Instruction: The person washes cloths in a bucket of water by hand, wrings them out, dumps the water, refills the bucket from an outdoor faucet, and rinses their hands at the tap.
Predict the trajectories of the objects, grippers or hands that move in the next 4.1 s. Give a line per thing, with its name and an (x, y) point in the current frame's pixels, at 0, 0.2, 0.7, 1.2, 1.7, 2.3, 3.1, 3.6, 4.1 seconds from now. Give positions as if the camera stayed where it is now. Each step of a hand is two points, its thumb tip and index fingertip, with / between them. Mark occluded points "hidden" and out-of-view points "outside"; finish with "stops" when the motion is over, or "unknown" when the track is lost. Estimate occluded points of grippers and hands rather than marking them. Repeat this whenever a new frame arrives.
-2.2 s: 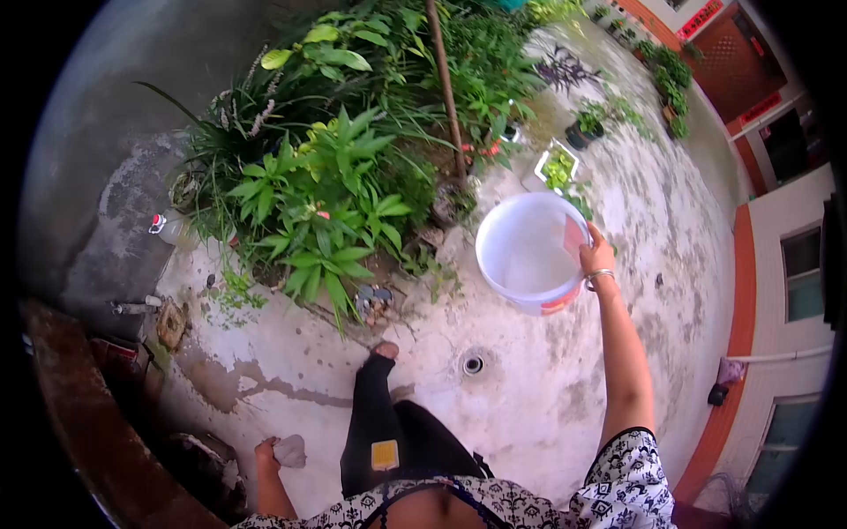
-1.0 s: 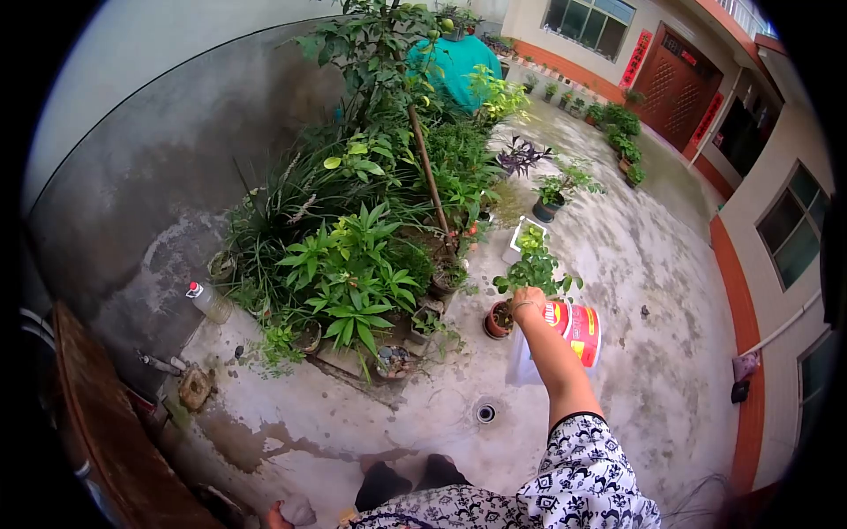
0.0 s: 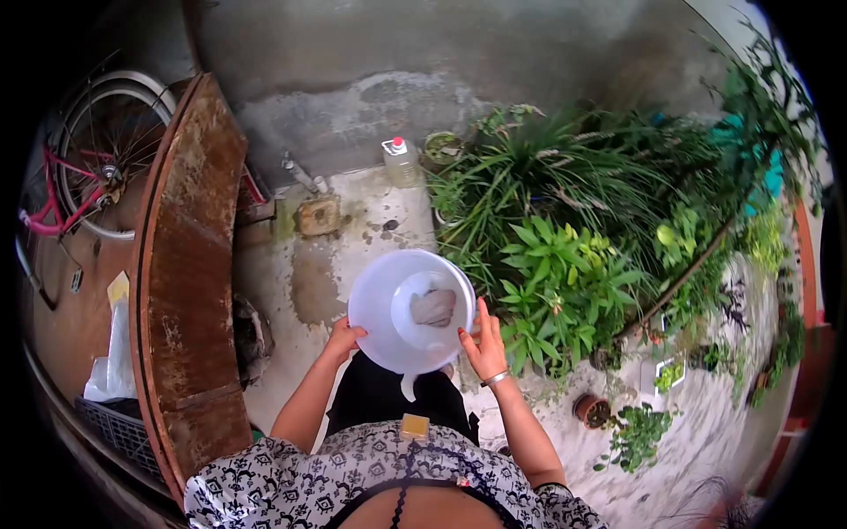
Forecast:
white plastic bucket: (412, 311) (330, 245) (294, 206) (298, 200) (302, 193) stops
small grey cloth: (433, 307) (349, 254) (300, 212) (304, 206) stops
left hand: (363, 333)/(365, 319) (316, 283)/(316, 277) (292, 224)/(289, 229) unknown
right hand: (464, 336)/(482, 304) (471, 300)/(479, 287) (472, 396)/(474, 399) unknown

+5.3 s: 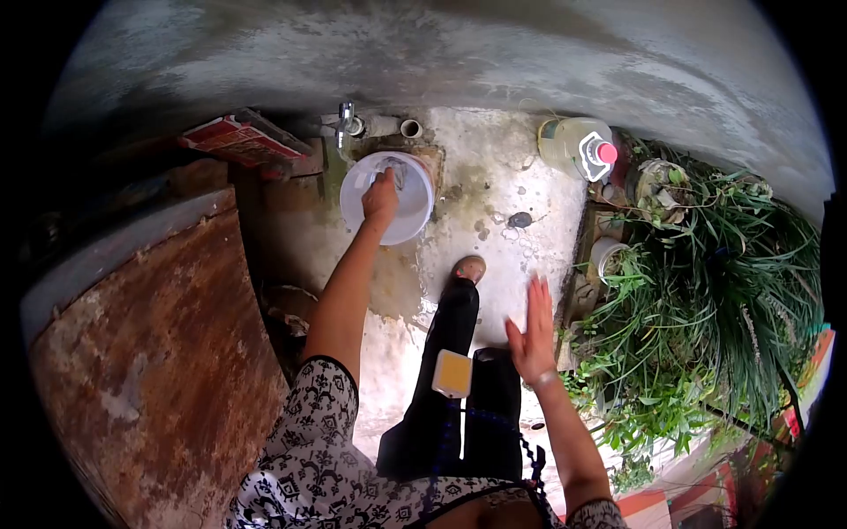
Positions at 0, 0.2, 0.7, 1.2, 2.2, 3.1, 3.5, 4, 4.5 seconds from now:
left hand: (388, 184)/(390, 174) (421, 195)/(423, 184) (445, 201)/(446, 193) (447, 204)/(448, 199) (461, 233)/(462, 232) (403, 224)/(406, 225) (344, 156)/(348, 153) (331, 202)/(326, 202) (330, 309)/(316, 294)
right hand: (513, 326)/(535, 291) (469, 271)/(482, 214) (492, 287)/(476, 226) (502, 249)/(455, 240) (459, 265)/(461, 264) (488, 277)/(496, 268) (562, 403)/(563, 402) (553, 432)/(553, 433) (544, 495)/(540, 498)

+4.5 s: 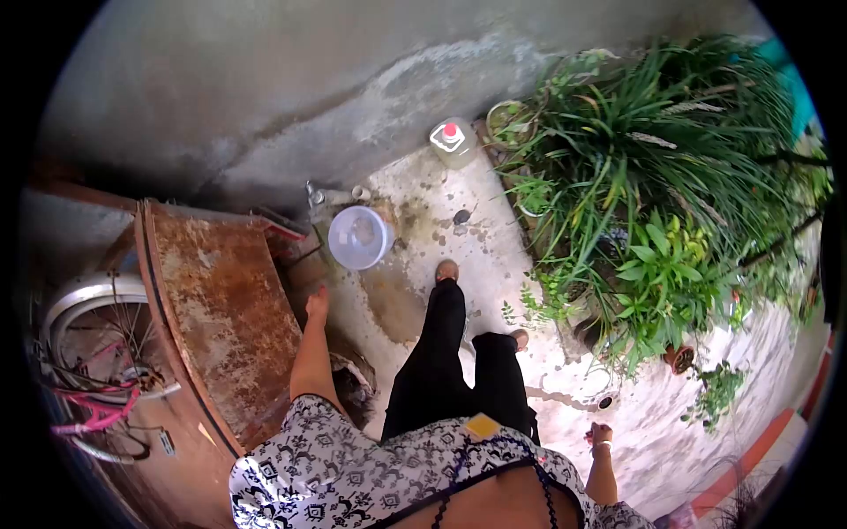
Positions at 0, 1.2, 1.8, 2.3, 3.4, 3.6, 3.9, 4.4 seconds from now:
left hand: (326, 292)/(319, 290) (485, 241)/(472, 246) (672, 398)/(677, 392) outside outside (704, 510)/(704, 509) (701, 509)/(701, 508) (710, 483)/(709, 483)
right hand: (591, 424)/(590, 429) (519, 456)/(515, 455) (539, 519)/(542, 518) outside outside outside (650, 524)/(649, 523) (681, 521)/(680, 521)

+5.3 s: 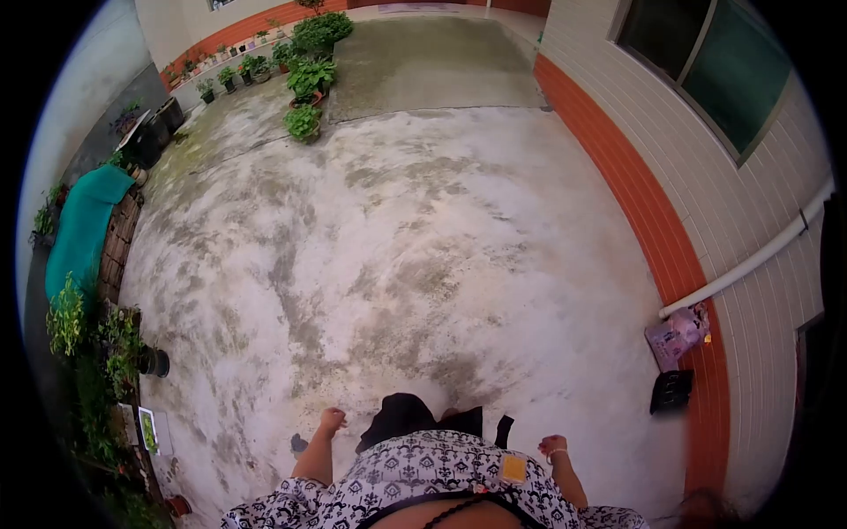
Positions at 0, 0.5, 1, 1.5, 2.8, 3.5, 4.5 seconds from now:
left hand: (343, 416)/(345, 416) (376, 268)/(378, 270) (413, 146)/(414, 149) (386, 104)/(387, 106) (428, 3)/(426, 4) (408, 7)/(409, 7) outside
right hand: (542, 439)/(540, 440) (545, 293)/(545, 293) (536, 176)/(536, 176) (487, 96)/(490, 98) (452, 11)/(453, 12) outside outside

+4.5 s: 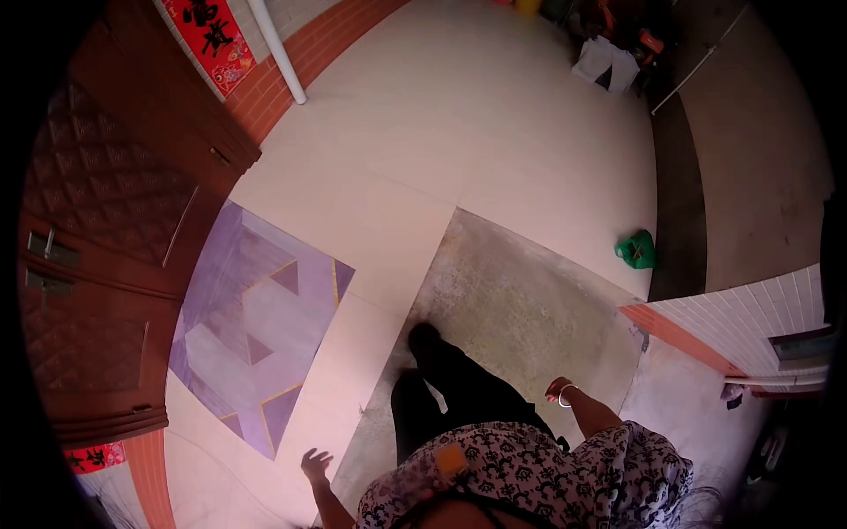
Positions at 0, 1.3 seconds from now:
left hand: (321, 456)/(320, 450) (586, 447)/(584, 448)
right hand: (544, 390)/(546, 391) (642, 288)/(643, 282)

